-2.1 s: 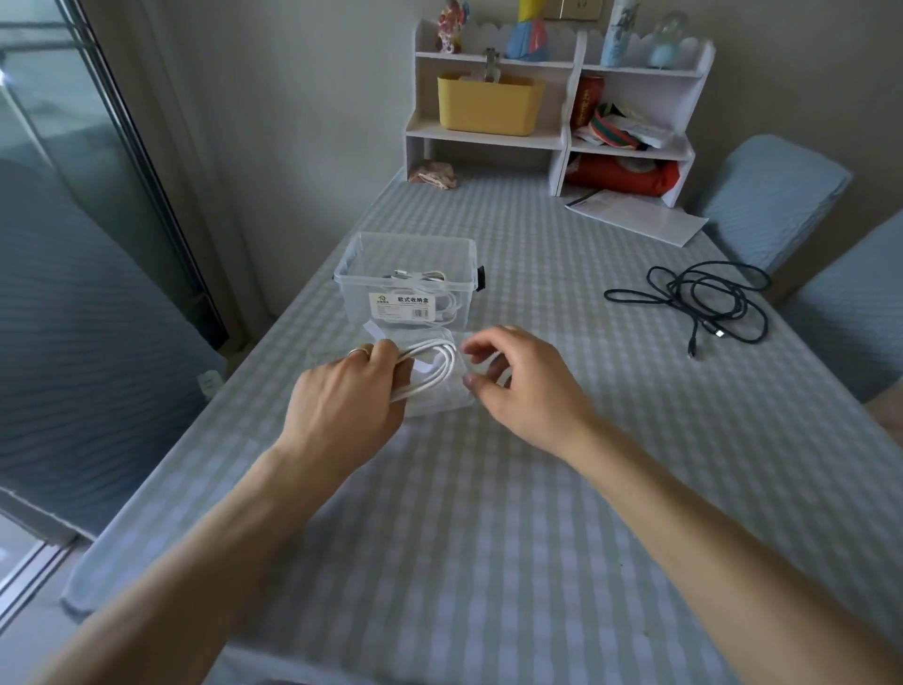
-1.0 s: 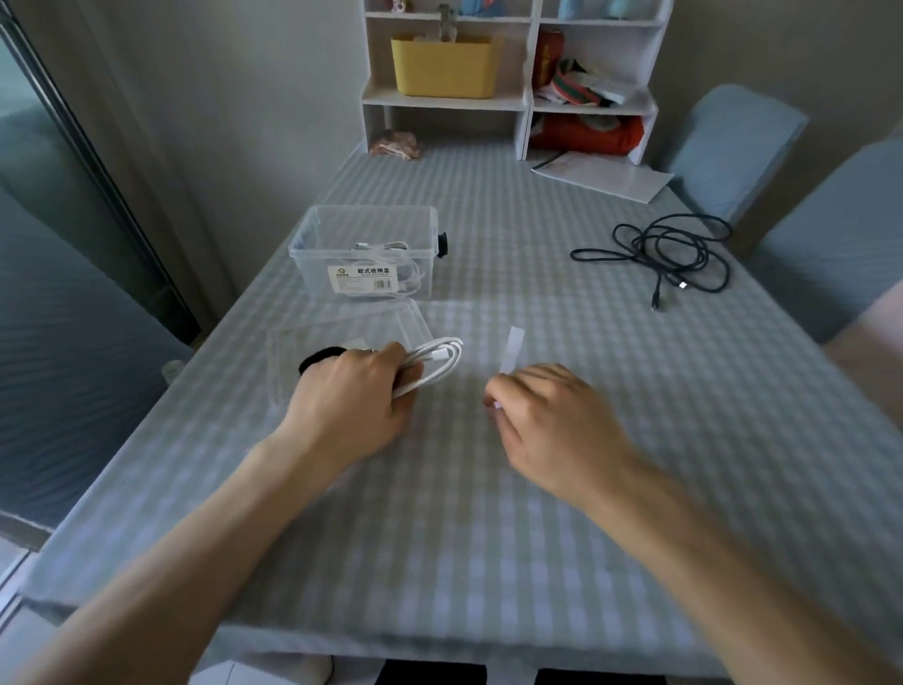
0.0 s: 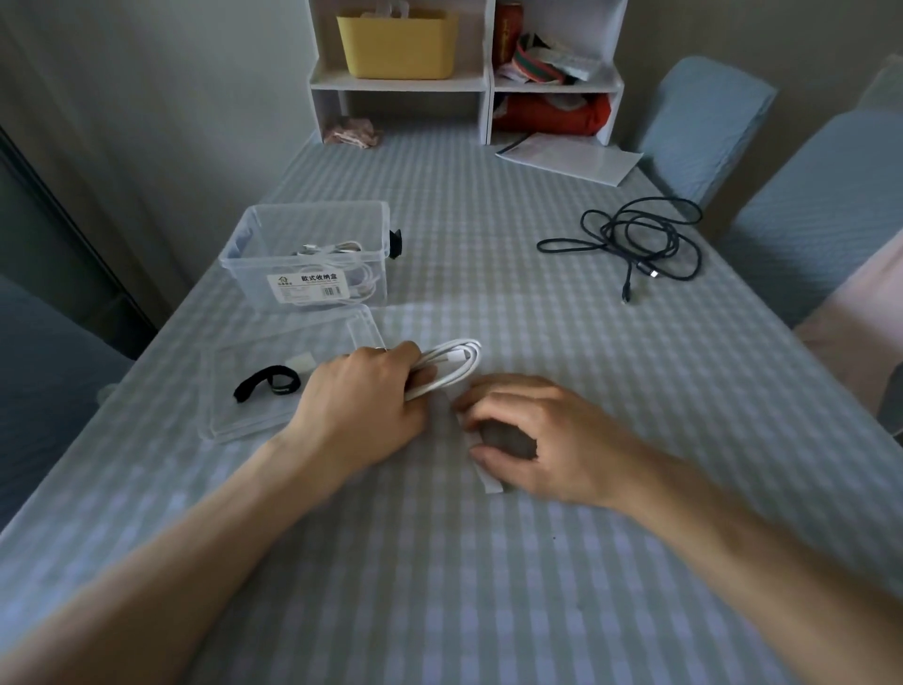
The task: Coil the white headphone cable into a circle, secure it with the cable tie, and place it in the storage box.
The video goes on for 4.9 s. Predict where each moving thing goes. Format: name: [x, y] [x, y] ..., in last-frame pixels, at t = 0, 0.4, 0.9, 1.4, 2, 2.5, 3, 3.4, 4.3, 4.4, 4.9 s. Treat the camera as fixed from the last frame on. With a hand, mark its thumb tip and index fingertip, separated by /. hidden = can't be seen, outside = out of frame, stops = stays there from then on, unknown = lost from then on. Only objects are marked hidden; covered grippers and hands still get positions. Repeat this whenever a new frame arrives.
white coiled cable: [430, 370] [441, 396] [473, 408] [467, 412] [476, 418] [475, 414] [479, 412] [481, 412] [476, 412] stops
white cable tie: [477, 452] [477, 419] [477, 419] [477, 419] [477, 419] [475, 396] [475, 390] [477, 393] [476, 402] [477, 403] [478, 411]
left hand: [422, 382]/[411, 371] [432, 392]/[420, 392] [456, 387]/[444, 387] [451, 430]/[461, 377] [458, 426]/[472, 419] [462, 428]/[476, 423] [478, 418]/[476, 412] [474, 407]/[476, 403] [459, 403]/[455, 420] [458, 403]/[458, 418] [462, 403]/[471, 420]
right hand: [469, 445]/[464, 422] [468, 448]/[478, 335] [468, 446]/[464, 390] [475, 425]/[473, 394] [472, 441]/[469, 377] [481, 419]/[477, 419] [476, 405]/[475, 401] [461, 369]/[471, 359] [480, 403]/[485, 406] [482, 409]/[484, 413] [481, 421]/[487, 431]

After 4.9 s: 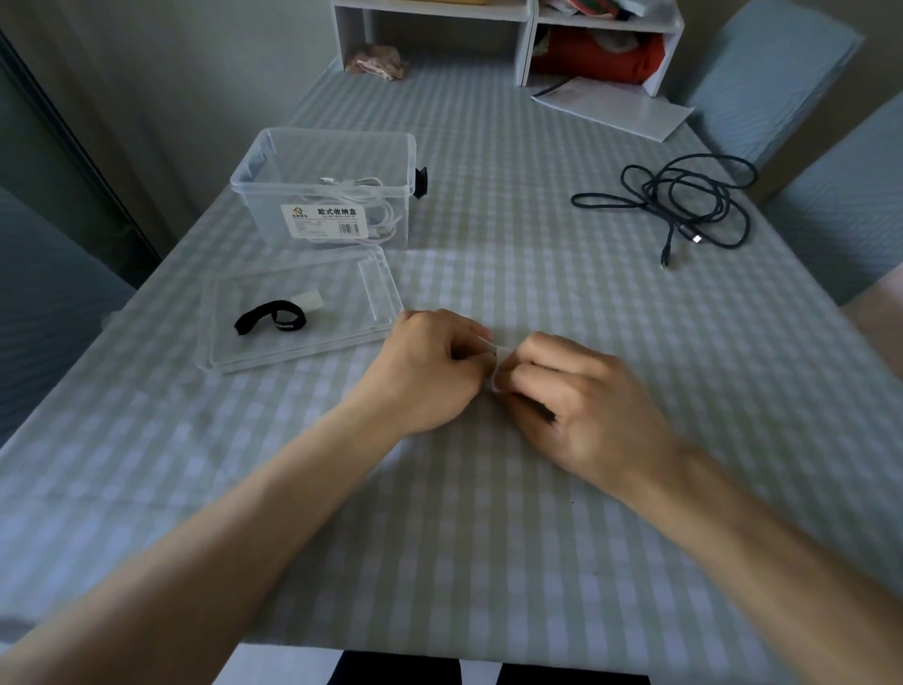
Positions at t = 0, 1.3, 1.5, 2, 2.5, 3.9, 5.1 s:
white coiled cable: [495, 373] [491, 374] [496, 360] [475, 362] [477, 371] [501, 324] [479, 329]
white cable tie: [498, 369] [494, 369] [497, 359] [475, 363] [476, 371] [500, 325] [484, 328]
left hand: [482, 359]/[491, 377] [476, 387]/[477, 373] [474, 356]/[478, 349] [472, 314]/[470, 334] [468, 317]/[459, 346] [496, 338]/[482, 324] [480, 330]/[482, 344]
right hand: [503, 379]/[507, 390] [494, 386]/[500, 383] [499, 381]/[499, 361] [483, 337]/[468, 322] [491, 359]/[472, 339] [518, 331]/[509, 302] [503, 332]/[488, 323]

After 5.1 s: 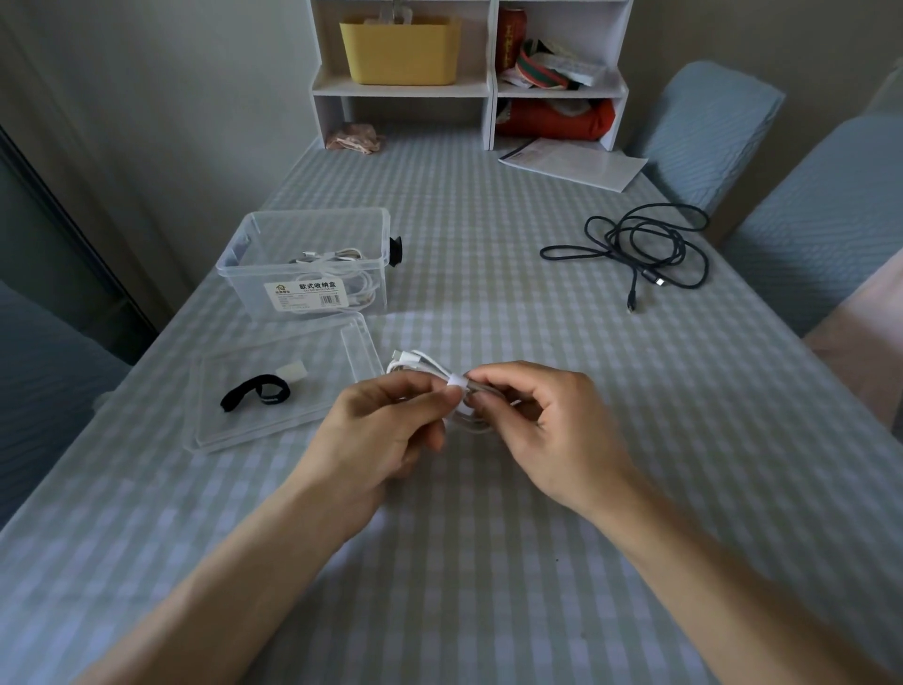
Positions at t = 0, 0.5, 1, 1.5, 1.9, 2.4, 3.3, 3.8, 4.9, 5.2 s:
white coiled cable: [453, 390] [456, 392] [476, 399] [482, 415] [471, 414] [487, 415] [462, 381] [444, 384] [378, 356] [377, 354]
white cable tie: [459, 388] [459, 389] [477, 404] [485, 417] [473, 411] [489, 416] [462, 381] [443, 385] [377, 355] [378, 354]
left hand: [454, 390]/[457, 404] [444, 395]/[455, 409] [436, 370]/[449, 391] [459, 384]/[469, 401] [453, 380]/[466, 400] [455, 377]/[469, 402] [412, 365]/[428, 365] [383, 374]/[399, 367] [336, 358]/[317, 351] [339, 347]/[329, 344]
right hand: [476, 391]/[461, 384] [469, 399]/[461, 388] [480, 404]/[465, 387] [485, 446]/[506, 421] [455, 451]/[462, 389] [475, 402]/[481, 417] [495, 388]/[488, 372] [458, 377]/[450, 375] [383, 338]/[372, 331] [395, 340]/[392, 340]

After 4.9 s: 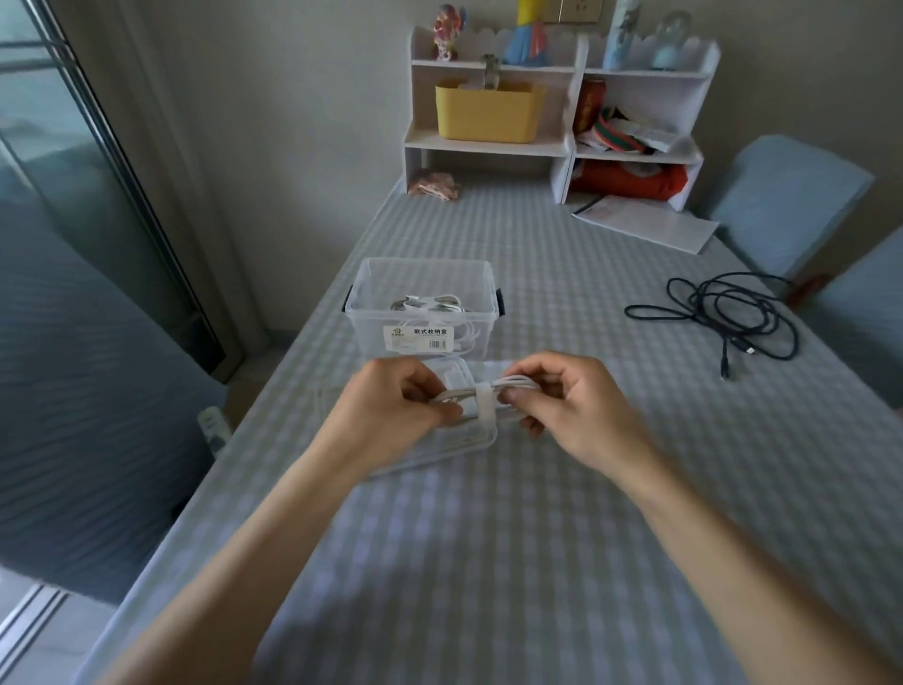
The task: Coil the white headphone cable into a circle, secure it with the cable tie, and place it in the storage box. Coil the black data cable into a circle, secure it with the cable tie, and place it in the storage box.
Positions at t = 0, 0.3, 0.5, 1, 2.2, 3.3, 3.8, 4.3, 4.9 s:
white coiled cable: [484, 403] [487, 401] [484, 407] [491, 389] [425, 289] [423, 297] stops
white cable tie: [485, 403] [489, 401] [486, 407] [495, 390] [428, 287] [421, 295] stops
black data cable: [725, 315] [725, 315] [725, 315] [725, 315] [725, 315] [725, 315] [735, 312] [743, 316] [736, 357]
left hand: [458, 405]/[442, 397] [462, 395]/[456, 392] [454, 397]/[456, 395] [446, 382]/[446, 373] [391, 281]/[399, 278] [594, 357]/[598, 363] [730, 356]/[703, 359] [651, 369]/[660, 371] [624, 371]/[624, 382]
right hand: [503, 390]/[499, 384] [515, 393]/[513, 394] [517, 399]/[514, 400] [531, 386]/[526, 381] [523, 304]/[517, 311] [684, 372]/[687, 375] [767, 388]/[758, 380] [721, 393]/[726, 349] [640, 364]/[654, 394]

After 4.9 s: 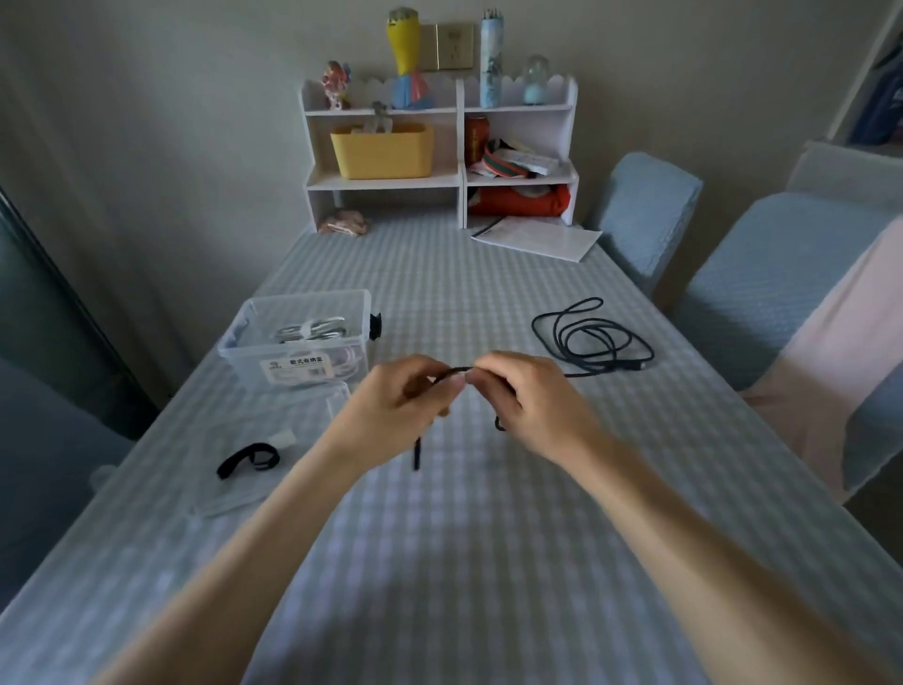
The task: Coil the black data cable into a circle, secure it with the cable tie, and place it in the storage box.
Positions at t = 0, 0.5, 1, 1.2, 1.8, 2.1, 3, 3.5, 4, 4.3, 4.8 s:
black data cable: [567, 350] [501, 367] [498, 380] [509, 369] [500, 446] [518, 627] [473, 645] [477, 619] outside outside outside
left hand: [455, 375]/[459, 385] [384, 365]/[378, 385] [383, 368]/[374, 385] [460, 392]/[439, 363] [471, 432]/[468, 451] [487, 551]/[484, 572] [380, 447]/[390, 585] [452, 506]/[442, 528] [349, 527]/[400, 596] [387, 624]/outside [519, 470]/[554, 551]
right hand: [469, 367]/[487, 392] [513, 396]/[515, 391] [495, 400]/[508, 369] [497, 396]/[515, 356] [503, 418]/[525, 430] [508, 480]/[536, 501] [514, 405]/[469, 358] [444, 423]/[398, 370] [442, 572]/[394, 546] [437, 575]/[401, 566] [598, 353]/[583, 367]

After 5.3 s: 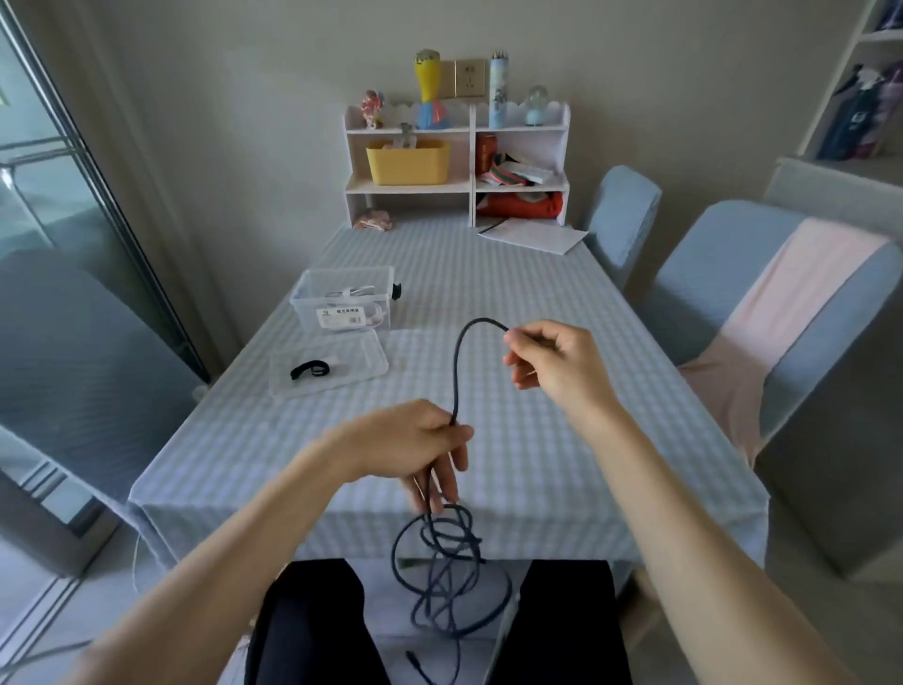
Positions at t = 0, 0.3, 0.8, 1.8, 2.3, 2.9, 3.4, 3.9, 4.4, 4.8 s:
black data cable: [449, 537] [451, 566] [430, 561] [412, 407] [405, 410] [421, 389] [435, 370] [454, 349] [435, 338] [450, 350]
left hand: [466, 410]/[460, 451] [458, 408]/[457, 453] [423, 363]/[432, 404] [442, 328]/[450, 348] [440, 339]/[444, 361] [438, 360]/[433, 375] [445, 339]/[444, 363] [441, 324]/[452, 343] [420, 309]/[429, 317] [413, 309]/[417, 321]
right hand: [511, 335]/[506, 346] [500, 373]/[490, 384] [492, 387]/[484, 398] [483, 348]/[485, 350] [478, 350]/[479, 348] [487, 318]/[484, 328] [490, 321]/[488, 330] [461, 341]/[469, 339] [432, 366]/[428, 377] [458, 363]/[465, 373]

